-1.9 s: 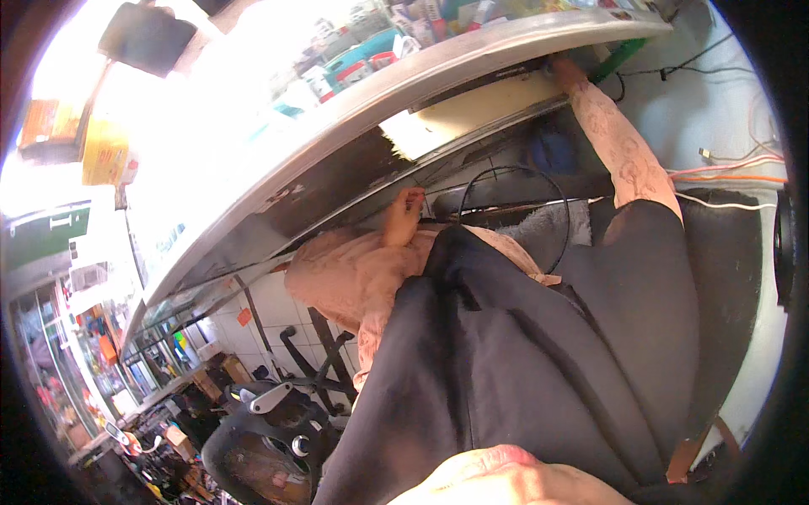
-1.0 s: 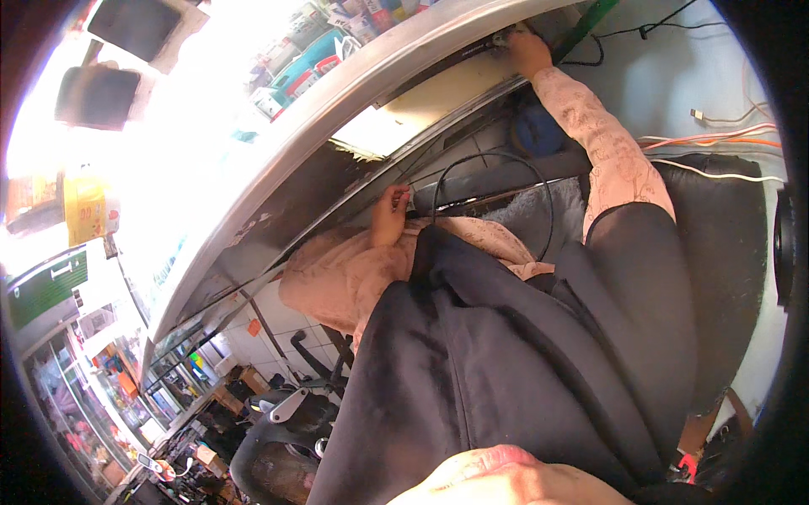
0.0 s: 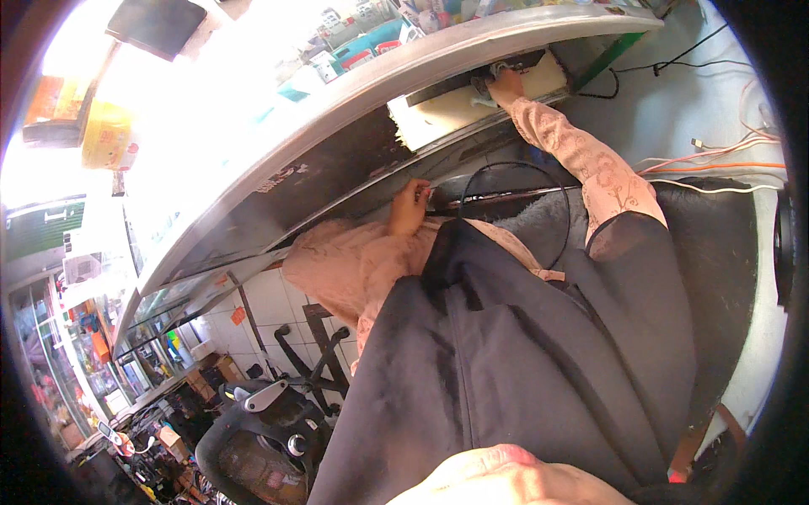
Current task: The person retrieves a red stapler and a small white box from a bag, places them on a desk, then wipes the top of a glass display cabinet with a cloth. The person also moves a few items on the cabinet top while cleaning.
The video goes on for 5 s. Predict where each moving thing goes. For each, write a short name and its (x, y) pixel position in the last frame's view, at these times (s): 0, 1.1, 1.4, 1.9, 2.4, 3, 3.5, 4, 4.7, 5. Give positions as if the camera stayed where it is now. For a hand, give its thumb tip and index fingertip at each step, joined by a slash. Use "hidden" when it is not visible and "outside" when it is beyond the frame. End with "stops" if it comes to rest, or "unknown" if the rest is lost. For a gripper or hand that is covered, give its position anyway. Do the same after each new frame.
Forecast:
grey cleaning cloth: (485, 88) (415, 124) (425, 122) (417, 127) (436, 111) (474, 111) (463, 100) (462, 106) (471, 101) (476, 101)
left hand: (427, 189)/(425, 182) (426, 192)/(423, 187) (424, 192)/(422, 187) (427, 190)/(424, 183) (424, 198)/(421, 191) (84, 393)/(49, 324) (115, 359)/(93, 315) (101, 357)/(90, 323) (153, 434)/(144, 409) (156, 449)/(147, 428)
right hand: (479, 78)/(494, 76) (405, 116)/(406, 118) (433, 120)/(427, 116) (430, 132)/(415, 129) (449, 114)/(440, 110) (473, 104)/(463, 100) (478, 103)/(461, 100) (477, 103)/(460, 103) (483, 100)/(467, 97) (491, 103)/(474, 99)

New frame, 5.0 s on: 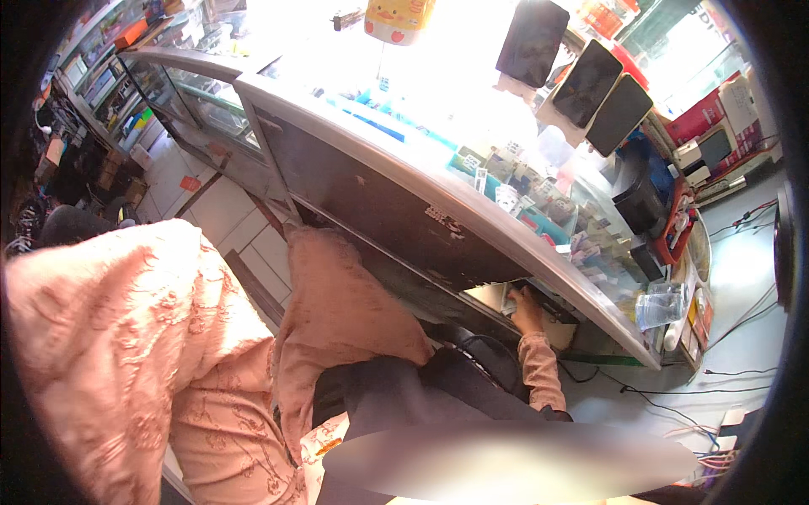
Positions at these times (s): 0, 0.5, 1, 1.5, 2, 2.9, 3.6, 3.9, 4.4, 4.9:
grey cleaning cloth: (509, 300) (514, 302) (510, 298) (506, 343) (521, 368) (550, 417) outside outside outside hidden
left hand: (246, 299)/(264, 248) (357, 3)/(366, 40) (392, 34)/(376, 61) (394, 70)/(368, 82) (401, 128)/(379, 111) (379, 125)/(369, 126) (488, 293)/(479, 302) (467, 485)/(450, 478) outside outside
right hand: (515, 311)/(510, 298) (516, 312)/(512, 298) (515, 304)/(507, 290) (512, 358)/(517, 337) (509, 374)/(516, 361) (550, 428)/(559, 428) outside outside outside unknown

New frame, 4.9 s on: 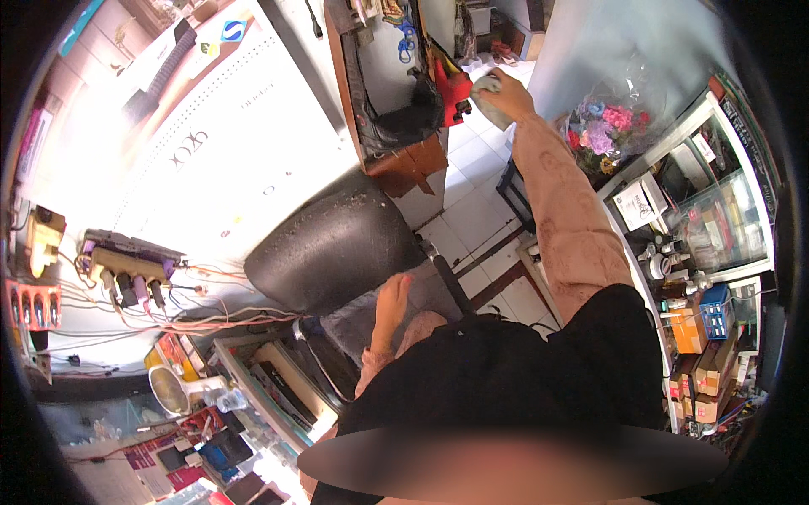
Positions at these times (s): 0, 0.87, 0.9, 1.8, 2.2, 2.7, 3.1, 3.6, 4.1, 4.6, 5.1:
grey cleaning cloth: (489, 101) (527, 115) (527, 117) (482, 101) (474, 124) (477, 121) (460, 70) (446, 89) (505, 116) (457, 146) (488, 157)
red price label gun: (453, 91) (484, 126) (482, 126) (451, 132) (448, 134) (453, 135) (455, 127) (448, 134) (466, 122) (472, 113) (462, 118)
left hand: (407, 279)/(410, 280) (468, 185)/(455, 165) (475, 175)/(460, 154) (443, 159)/(443, 145) (456, 154)/(426, 136) (459, 154)/(429, 141) (461, 147)/(437, 137) (462, 152)/(436, 142) (469, 155)/(439, 141) (463, 151)/(443, 141) (470, 154)/(418, 133)
right hand: (477, 94)/(485, 78) (512, 120)/(507, 101) (512, 122)/(507, 105) (479, 107)/(462, 97) (484, 120)/(471, 110) (484, 131)/(472, 101) (466, 84)/(451, 61) (456, 108)/(444, 68) (508, 113)/(502, 93) (461, 142)/(450, 120) (460, 132)/(484, 147)

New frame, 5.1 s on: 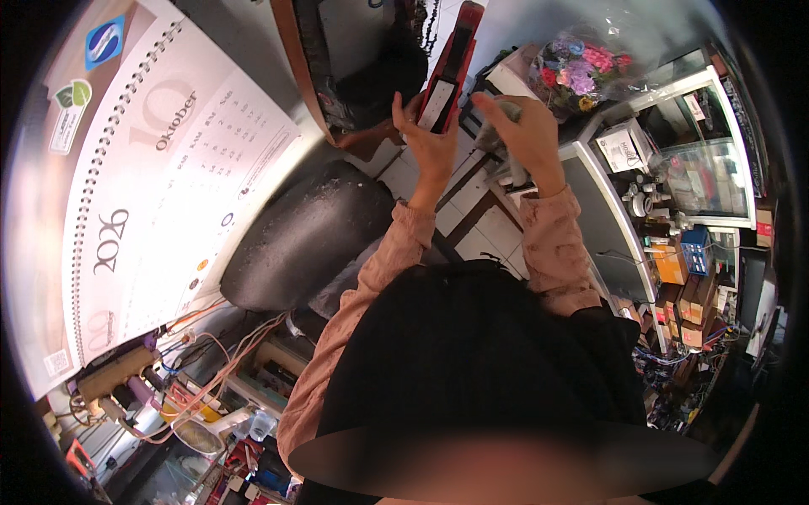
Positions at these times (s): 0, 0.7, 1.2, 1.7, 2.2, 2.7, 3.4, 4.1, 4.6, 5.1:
grey cleaning cloth: (499, 133) (472, 135) (483, 148) (477, 171) (527, 121) (449, 110) (511, 68) (515, 46) (531, 55) (517, 76)
red price label gun: (449, 76) (449, 81) (434, 70) (444, 89) (431, 82) (437, 83) (458, 78) (454, 76) (448, 77) (446, 68)
left hand: (457, 114)/(394, 97) (450, 124)/(406, 100) (446, 116)/(408, 95) (448, 127)/(414, 105) (442, 124)/(403, 102) (441, 126)/(406, 103) (460, 124)/(424, 92) (421, 128)/(408, 92) (435, 101)/(464, 83) (430, 100)/(451, 81)
right hand: (468, 106)/(488, 117) (457, 113)/(469, 105) (475, 137)/(478, 128) (459, 151)/(471, 142) (537, 105)/(532, 92) (460, 115)/(435, 92) (518, 71)/(500, 45) (504, 49)/(507, 39) (529, 51)/(523, 38) (522, 71)/(519, 50)

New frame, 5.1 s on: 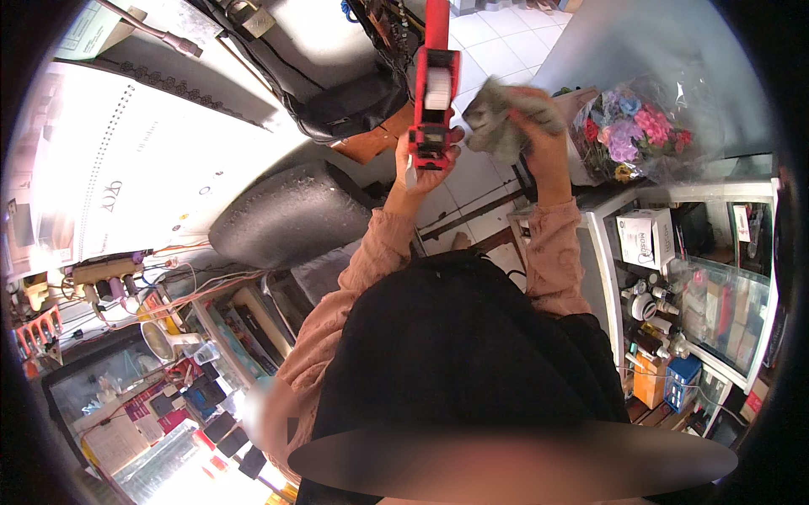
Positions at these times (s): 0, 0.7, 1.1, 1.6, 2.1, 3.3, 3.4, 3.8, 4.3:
grey cleaning cloth: (506, 120) (446, 126) (508, 86) (424, 20) (420, 104) (475, 106) (510, 74) (447, 79) (450, 47)
red price label gun: (435, 95) (419, 96) (425, 90) (433, 89) (426, 110) (427, 91) (428, 93) (421, 103) (422, 99)
left hand: (408, 126)/(438, 110) (424, 144)/(387, 127) (424, 144)/(391, 122) (429, 144)/(398, 115) (429, 143)/(399, 113) (426, 143)/(395, 115) (425, 143)/(392, 117) stops
right hand: (515, 115)/(515, 88) (452, 124)/(427, 94) (519, 89)/(487, 51) (429, 18)/(400, 12) (407, 81)/(382, 83) (485, 110)/(463, 88) (511, 72)/(491, 45) (443, 66)/(434, 43) (459, 52)/(421, 22)

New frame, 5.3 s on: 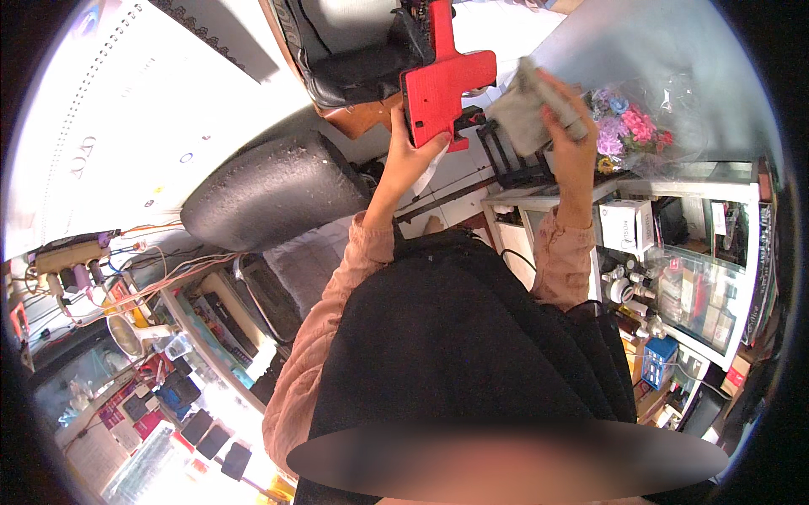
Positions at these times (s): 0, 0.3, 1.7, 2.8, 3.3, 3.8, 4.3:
grey cleaning cloth: (533, 109) (544, 82) (516, 156) (451, 35) (429, 89) (431, 49) (518, 67)
red price label gun: (442, 86) (437, 81) (447, 68) (379, 91) (377, 101) (387, 92) (438, 98)
left hand: (441, 134)/(412, 102) (411, 129)/(433, 111) (418, 106)/(457, 98) (369, 123)/(403, 120) (368, 127)/(401, 117) (364, 132)/(398, 119) (408, 124)/(406, 110)
right hand: (535, 114)/(536, 78) (553, 79)/(565, 51) (517, 156)/(516, 125) (454, 45)/(443, 12) (425, 97)/(408, 67) (408, 31)/(422, 18) (512, 51)/(508, 34)

